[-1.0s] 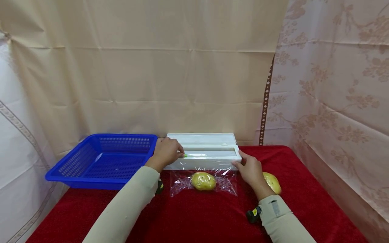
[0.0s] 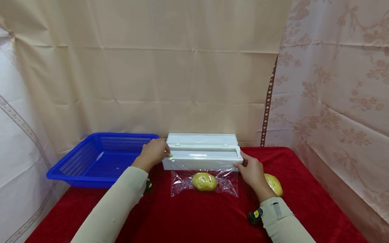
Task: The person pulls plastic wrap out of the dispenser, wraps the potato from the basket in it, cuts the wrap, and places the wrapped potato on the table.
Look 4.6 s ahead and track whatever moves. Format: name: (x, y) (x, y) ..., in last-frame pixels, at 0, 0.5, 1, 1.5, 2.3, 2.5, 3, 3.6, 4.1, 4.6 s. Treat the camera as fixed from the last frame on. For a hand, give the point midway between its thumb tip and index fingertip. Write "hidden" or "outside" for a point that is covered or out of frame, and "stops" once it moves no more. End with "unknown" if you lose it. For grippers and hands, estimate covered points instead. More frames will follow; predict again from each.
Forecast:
left hand: (172, 155) (167, 155) (169, 156) (174, 159) (172, 161) (170, 163) (167, 171) (168, 190) (170, 193) (180, 189)
right hand: (239, 156) (239, 156) (239, 156) (239, 156) (235, 160) (235, 162) (239, 172) (239, 184) (237, 186) (235, 169)

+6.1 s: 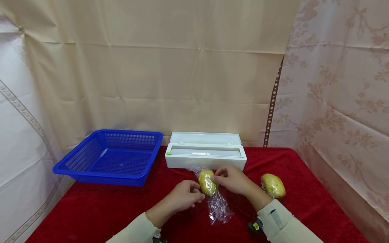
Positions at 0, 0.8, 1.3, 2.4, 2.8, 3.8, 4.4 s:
yellow potato: (207, 183) (206, 200) stops
clear plastic wrap sheet: (211, 191) (206, 204) (205, 204) (205, 196) stops
left hand: (204, 194) (197, 205) (203, 210) (205, 206) (205, 204) (199, 199) (200, 193)
right hand: (214, 179) (214, 195) (212, 195) (206, 202) stops

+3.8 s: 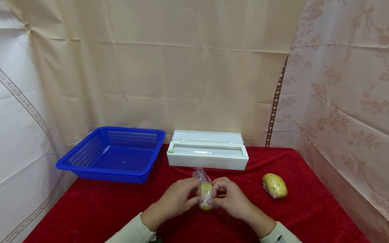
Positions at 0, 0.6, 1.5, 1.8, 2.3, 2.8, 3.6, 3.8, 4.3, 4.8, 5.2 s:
clear plastic wrap sheet: (205, 192) (205, 193) (206, 193) (205, 192) (205, 192) (205, 192) (206, 198) (209, 199) (212, 206) (208, 205) (205, 204)
right hand: (211, 199) (209, 199) (209, 197) (211, 198) (211, 198) (213, 190) (215, 194) (219, 192) (221, 202) (215, 207) (207, 199)

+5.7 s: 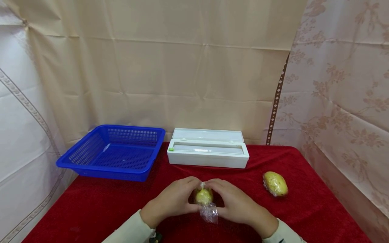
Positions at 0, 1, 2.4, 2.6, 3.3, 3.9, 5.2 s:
clear plastic wrap sheet: (206, 201) (206, 199) (206, 200) (205, 200) (206, 201) (206, 200) (208, 193)
left hand: (203, 200) (208, 200) (206, 198) (206, 196) (206, 194) (206, 196) (206, 188)

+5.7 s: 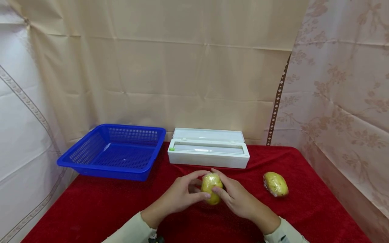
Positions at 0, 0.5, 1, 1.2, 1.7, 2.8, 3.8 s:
yellow potato: (211, 188) (210, 181) (218, 172) (227, 169) (245, 169) (297, 175) (295, 180)
clear plastic wrap sheet: (211, 188) (210, 181) (218, 172) (227, 169) (245, 169) (297, 175) (295, 180)
left hand: (211, 183) (207, 177) (215, 171) (223, 168) (239, 167) (266, 185) (272, 192)
right hand: (211, 179) (211, 177) (221, 170) (230, 167) (249, 166) (304, 173) (302, 177)

